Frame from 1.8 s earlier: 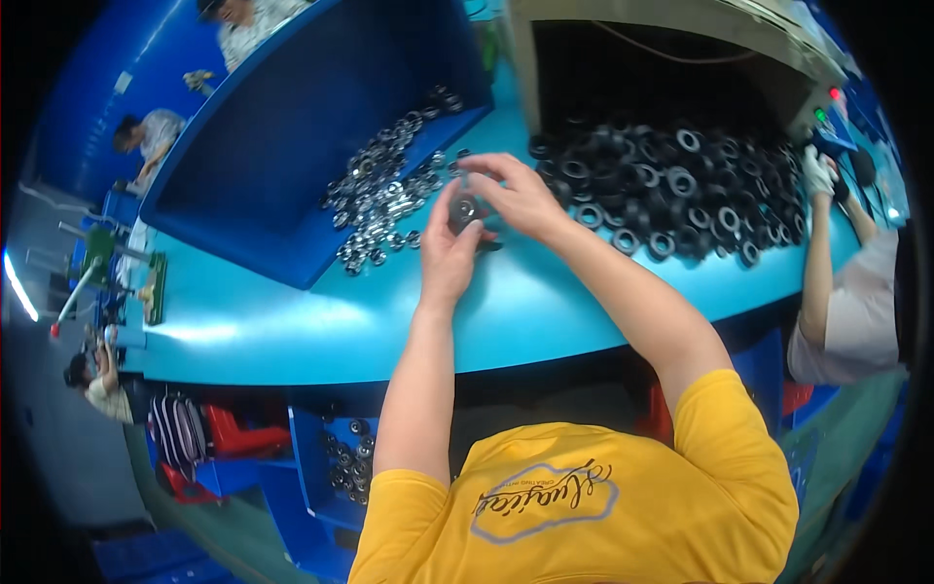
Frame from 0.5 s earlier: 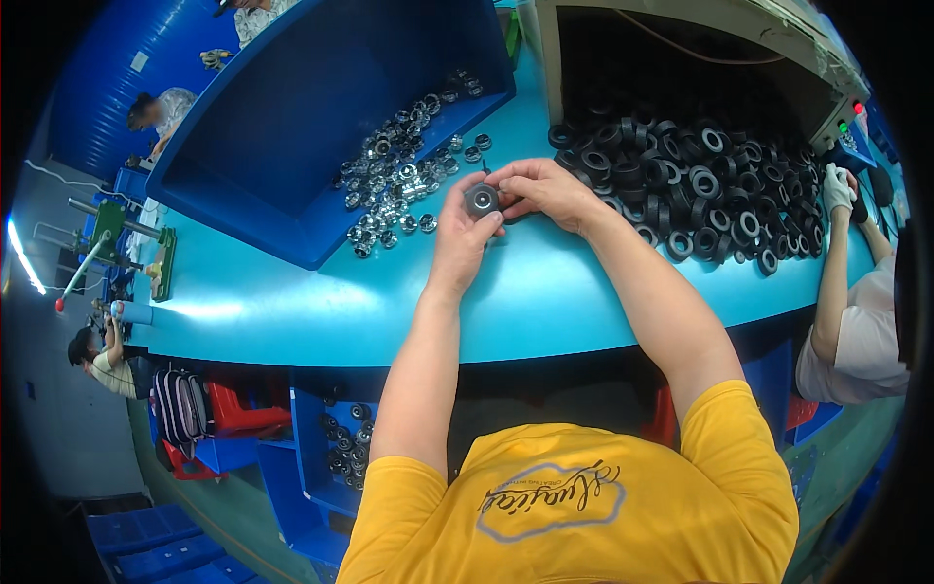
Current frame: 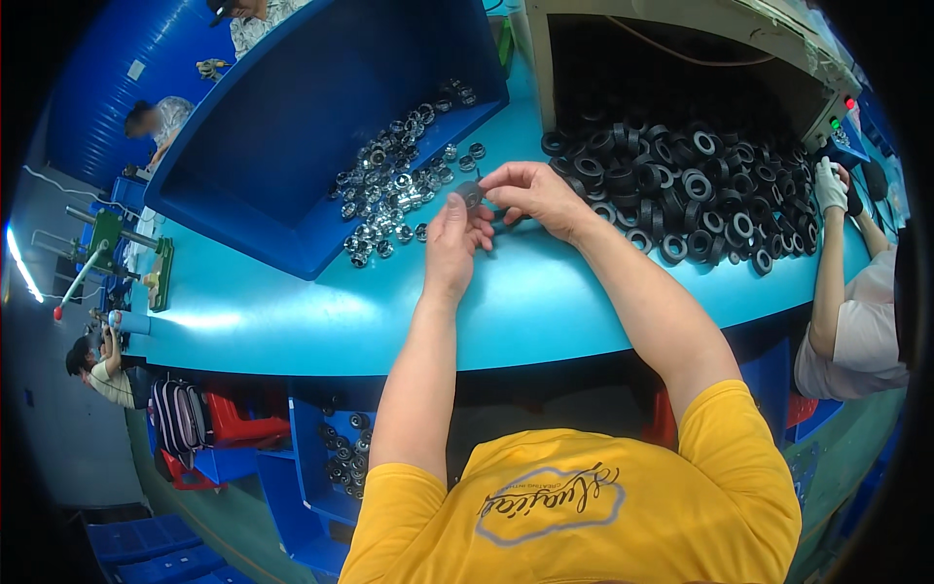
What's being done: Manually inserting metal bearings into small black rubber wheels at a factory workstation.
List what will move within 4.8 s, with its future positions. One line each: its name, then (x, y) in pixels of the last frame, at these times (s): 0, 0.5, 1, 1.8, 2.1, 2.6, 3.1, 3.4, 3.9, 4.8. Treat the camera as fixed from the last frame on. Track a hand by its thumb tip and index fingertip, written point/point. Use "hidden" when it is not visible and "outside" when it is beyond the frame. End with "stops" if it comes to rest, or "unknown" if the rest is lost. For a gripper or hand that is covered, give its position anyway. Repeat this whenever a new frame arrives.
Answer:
black rubber wheel: (467, 199) (469, 212) (454, 197) (450, 207) (450, 212) (452, 211) (445, 215) (480, 207) (482, 205) (474, 203)
left hand: (452, 193)/(482, 194) (437, 194)/(479, 208) (443, 193)/(453, 186) (466, 206)/(445, 190) (469, 209)/(446, 190) (475, 210)/(450, 190) (481, 215)/(450, 190) (503, 218)/(477, 189) (504, 218)/(481, 188) (435, 190)/(496, 215)
right hand: (488, 196)/(481, 191) (476, 211)/(472, 197) (466, 202)/(467, 202) (458, 201)/(474, 215) (456, 204)/(476, 218) (452, 201)/(475, 213) (457, 199)/(474, 212) (484, 174)/(490, 212) (484, 174)/(483, 205) (477, 198)/(471, 201)

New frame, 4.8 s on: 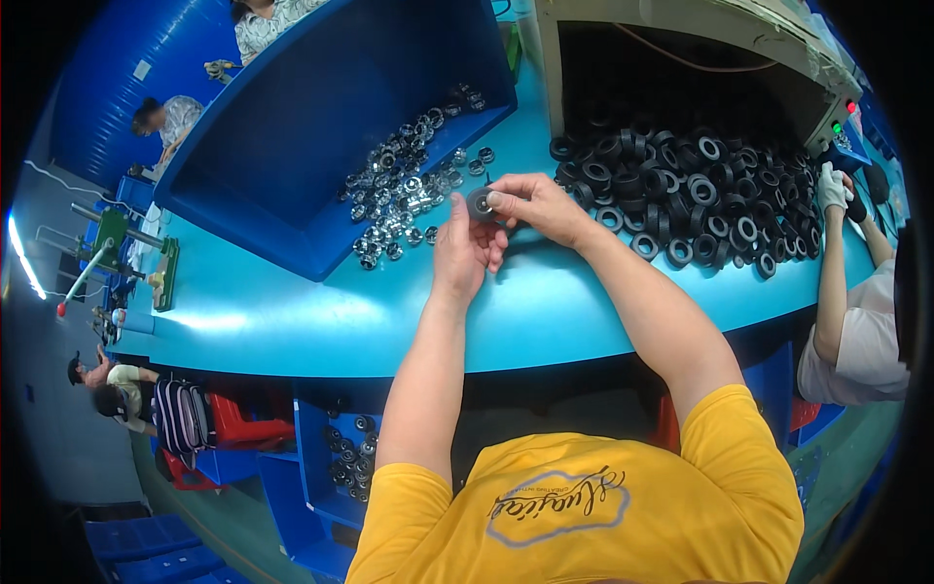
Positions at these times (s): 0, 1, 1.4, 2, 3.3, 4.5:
black rubber wheel: (483, 206) (479, 212) (467, 224) (456, 208) (476, 214) (477, 210)
left hand: (445, 193)/(505, 219) (459, 198)/(473, 193) (458, 200)/(465, 195) (462, 207)/(448, 184) (495, 217)/(473, 186) (497, 216)/(474, 186)
right hand: (487, 201)/(480, 205) (486, 195)/(488, 215) (469, 193)/(481, 215) (463, 186)/(469, 205) (469, 189)/(487, 208) (480, 173)/(485, 199)

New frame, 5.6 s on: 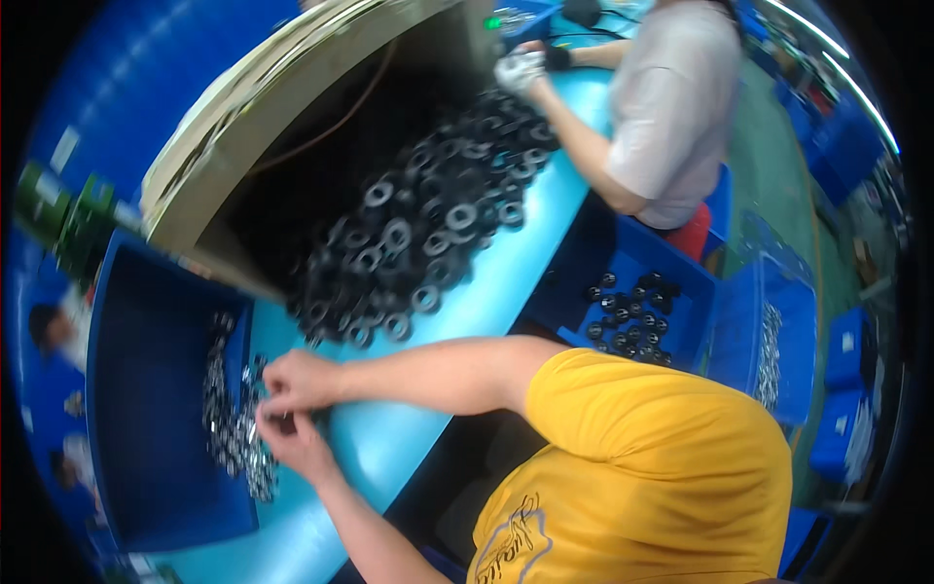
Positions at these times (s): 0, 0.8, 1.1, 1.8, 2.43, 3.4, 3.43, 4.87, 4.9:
black rubber wheel: (283, 420) (286, 397) (272, 406) (271, 405) (271, 408) (273, 406) (273, 405) (282, 505) (291, 526)
left hand: (291, 401)/(266, 395) (299, 393)/(278, 388) (253, 419)/(282, 387) (250, 421)/(284, 387) (250, 422)/(281, 394) (253, 420)/(268, 398) (253, 420)/(268, 397) (269, 509)/(269, 486) (281, 529)/(277, 510)
right hand: (269, 405)/(285, 392) (270, 377)/(295, 386) (269, 384)/(270, 385) (290, 419)/(264, 396) (288, 419)/(263, 400) (288, 418)/(265, 400) (289, 417)/(267, 399) (275, 402)/(264, 385) (276, 404)/(266, 387)

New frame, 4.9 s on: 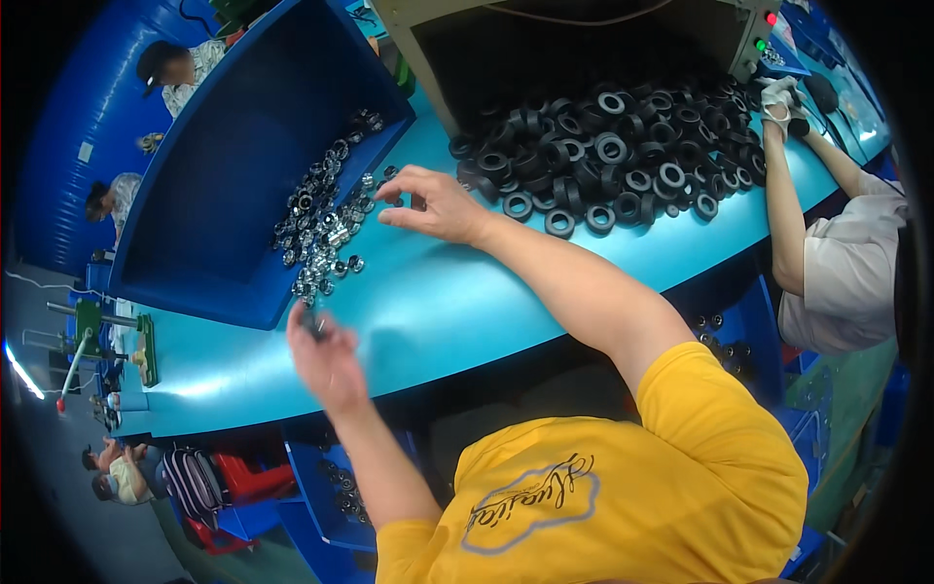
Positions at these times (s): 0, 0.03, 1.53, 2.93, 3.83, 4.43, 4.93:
black rubber wheel: (315, 326) (309, 351) (338, 249) (351, 255) (354, 242) (357, 241) (362, 240)
shiny metal bearing: hidden hidden (375, 192) (400, 190) (385, 190) (364, 238) (367, 238)
left hand: (300, 323)/(314, 300) (297, 348)/(304, 328) (305, 247)/(340, 225) (329, 253)/(350, 234) (362, 240)/(354, 229) (338, 246)/(360, 221) (343, 242)/(369, 219)
right hand: (385, 221)/(381, 199) (385, 224)/(381, 204) (380, 203)/(366, 186) (400, 202)/(391, 183) (389, 203)/(378, 184) (364, 253)/(358, 228) (369, 256)/(361, 231)

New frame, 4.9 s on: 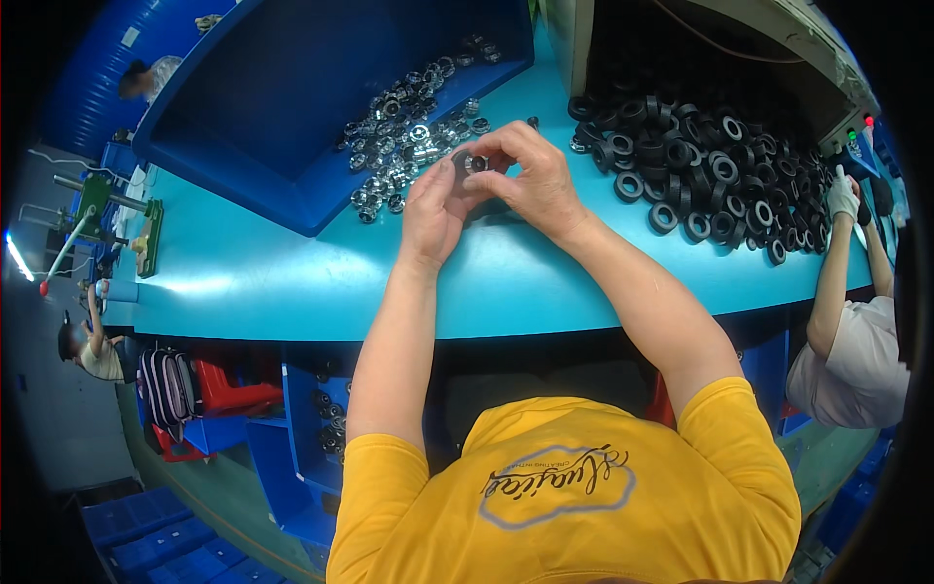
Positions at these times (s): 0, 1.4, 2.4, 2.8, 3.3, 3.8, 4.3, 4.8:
black rubber wheel: (464, 165) (463, 164) (465, 162) (471, 166) (483, 164) stops
left hand: (444, 159)/(476, 145) (469, 165)/(468, 147) (468, 159)/(471, 145) (468, 160)/(476, 145) (491, 182)/(476, 138) stops

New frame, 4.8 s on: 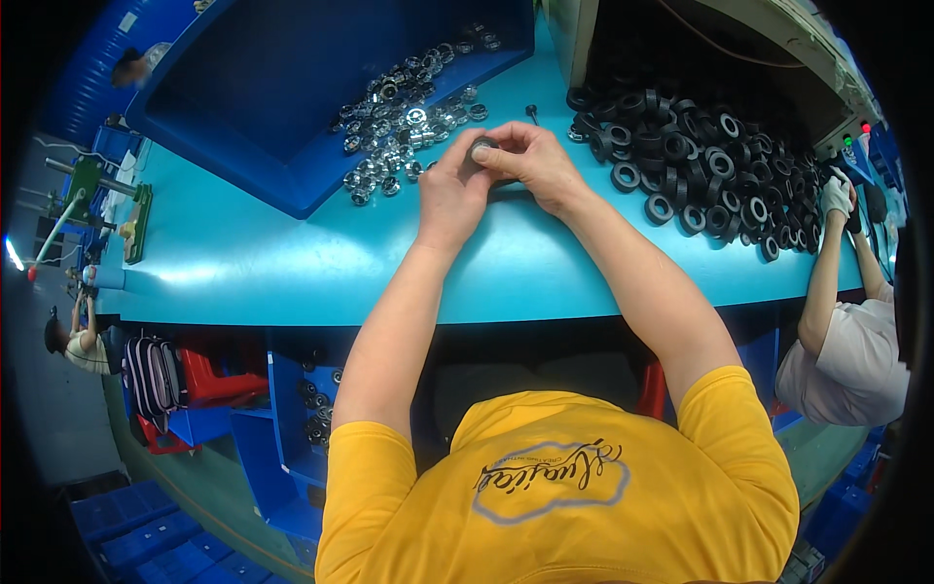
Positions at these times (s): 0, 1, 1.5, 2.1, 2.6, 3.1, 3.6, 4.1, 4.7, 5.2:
left hand: (491, 170)/(485, 133) (486, 169)/(478, 132) (484, 157)/(480, 130) (485, 161)/(486, 132) (486, 162)/(481, 131) (493, 174)/(486, 134) (494, 171)/(479, 126) (498, 165)/(479, 129) (493, 161)/(475, 130) (434, 146)/(483, 156)

